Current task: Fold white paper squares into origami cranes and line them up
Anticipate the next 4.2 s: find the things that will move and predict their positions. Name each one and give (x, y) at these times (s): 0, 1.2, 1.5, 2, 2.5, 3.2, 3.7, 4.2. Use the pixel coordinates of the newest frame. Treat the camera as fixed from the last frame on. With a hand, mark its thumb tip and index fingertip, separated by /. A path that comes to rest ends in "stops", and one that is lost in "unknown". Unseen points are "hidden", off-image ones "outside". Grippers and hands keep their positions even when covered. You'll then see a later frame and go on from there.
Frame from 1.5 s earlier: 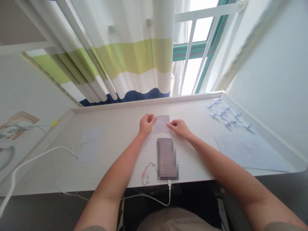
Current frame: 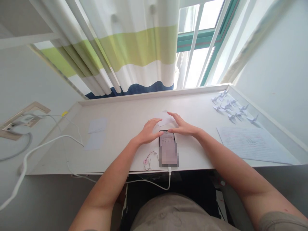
left hand: (163, 132)/(162, 120) (162, 150)/(161, 129) (162, 149)/(161, 128) (162, 143)/(161, 129) (154, 143)/(159, 128) (159, 117)/(157, 112) (157, 114)/(156, 112) (165, 137)/(167, 114)
right hand: (166, 131)/(165, 111) (167, 151)/(163, 124) (170, 140)/(168, 120) (166, 138)/(165, 124) (174, 132)/(172, 123) (168, 115)/(168, 113) (167, 117)/(167, 112) (168, 117)/(167, 115)

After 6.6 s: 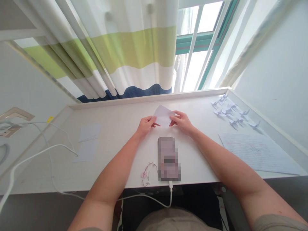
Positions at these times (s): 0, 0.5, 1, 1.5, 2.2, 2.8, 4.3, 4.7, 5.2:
white origami paper square: (163, 116) (164, 121) (165, 122) (162, 119) (163, 122) (164, 123) (166, 124) (166, 122) (163, 119)
left hand: (159, 116)/(159, 120) (157, 119)/(159, 119) (162, 122)/(159, 117) (161, 118)/(156, 116) (160, 119)/(159, 119) (163, 123)/(160, 117) (166, 121)/(164, 124) (166, 121)/(162, 128) (162, 117)/(159, 127)
right hand: (169, 116)/(169, 116) (169, 115)/(170, 116) (169, 117)/(168, 116) (168, 116)/(167, 119) (168, 118)/(166, 119) (165, 122)/(165, 120) (167, 115)/(167, 121) (167, 114)/(168, 123) (164, 116)/(169, 127)

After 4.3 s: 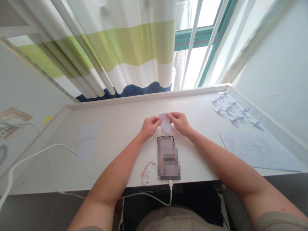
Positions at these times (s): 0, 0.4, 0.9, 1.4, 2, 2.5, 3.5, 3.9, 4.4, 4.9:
white origami paper square: (165, 123) (165, 121) (162, 117) (160, 117) (166, 121) (158, 118) (164, 123) stops
left hand: (165, 120)/(163, 122) (166, 119)/(161, 127) (161, 116)/(158, 125) (161, 115)/(157, 124) (165, 121)/(163, 127) (163, 118)/(160, 123) (160, 121)/(152, 124) (162, 120)/(161, 118) stops
right hand: (166, 113)/(166, 119) (166, 112)/(167, 121) (163, 115)/(168, 125) (162, 120)/(170, 128) (166, 113)/(169, 119) (159, 123)/(159, 126) (165, 118)/(167, 121) (164, 119)/(162, 120) (167, 118)/(165, 118) (166, 118)/(166, 119)

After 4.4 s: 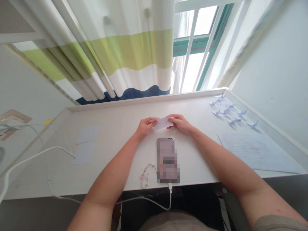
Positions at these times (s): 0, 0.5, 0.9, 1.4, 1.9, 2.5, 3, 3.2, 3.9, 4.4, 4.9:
left hand: (159, 122)/(159, 120) (162, 124)/(160, 121) (162, 123)/(159, 122) (161, 120)/(160, 122) (162, 122)/(160, 124) (162, 123)/(160, 126) (158, 118)/(157, 123) (159, 118)/(157, 123) (164, 121)/(162, 124) (164, 123)/(162, 128) (162, 120)/(160, 124)
right hand: (166, 120)/(165, 120) (165, 120)/(165, 121) (163, 122)/(163, 121) (163, 123)/(164, 121) (163, 122)/(163, 124) (164, 121)/(164, 125) (165, 118)/(166, 121) (164, 121)/(165, 124) (164, 115)/(164, 119) (166, 114)/(165, 120) (166, 113)/(165, 122)

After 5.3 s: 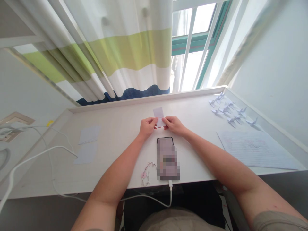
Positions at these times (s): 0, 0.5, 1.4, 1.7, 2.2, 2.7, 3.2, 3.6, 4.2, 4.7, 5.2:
white origami paper square: (159, 117) (159, 117) (162, 119) (161, 119) (161, 120) (162, 122) (162, 124) (162, 123) (166, 127) (162, 122) (158, 118)
left hand: (160, 117)/(158, 123) (161, 117)/(157, 123) (161, 121)/(156, 121) (159, 119)/(156, 120) (160, 119)/(157, 120) (157, 120)/(157, 121) (163, 121)/(157, 115) (165, 123)/(162, 125) (167, 124)/(164, 128) (162, 118)/(160, 123) (158, 116)/(156, 118)
right hand: (160, 118)/(164, 126) (160, 119)/(163, 119) (165, 117)/(164, 119) (164, 118)/(164, 118) (164, 119)/(165, 119) (166, 116)/(166, 118) (161, 121)/(162, 124) (161, 120)/(162, 123) (163, 115)/(167, 121) (168, 111)/(166, 121) (162, 119)/(164, 125)

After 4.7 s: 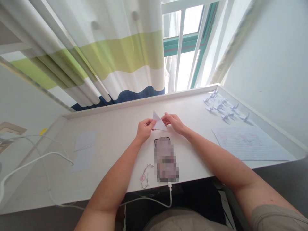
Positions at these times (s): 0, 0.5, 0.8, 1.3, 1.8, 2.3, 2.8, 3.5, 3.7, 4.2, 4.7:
white origami paper square: (159, 123) (154, 120) (155, 120) (152, 122) (151, 122) (153, 122) (155, 125) (155, 129) (155, 129) (160, 121) (160, 120)
left hand: (158, 119)/(157, 124) (154, 117)/(153, 120) (157, 119)/(156, 122) (153, 118)/(153, 119) (152, 116)/(151, 118) (156, 119)/(156, 119) (158, 122)/(156, 123) (152, 115)/(155, 122) (151, 116)/(154, 121) (148, 114)/(154, 119) (158, 119)/(156, 123)
right hand: (164, 112)/(162, 122) (158, 120)/(161, 126) (158, 120)/(160, 125) (156, 122)/(158, 127) (158, 121)/(163, 127) (158, 122)/(159, 124) (158, 124)/(158, 127) (156, 126)/(160, 131) (157, 126)/(159, 131) (162, 118)/(164, 123) (155, 130)/(155, 116)

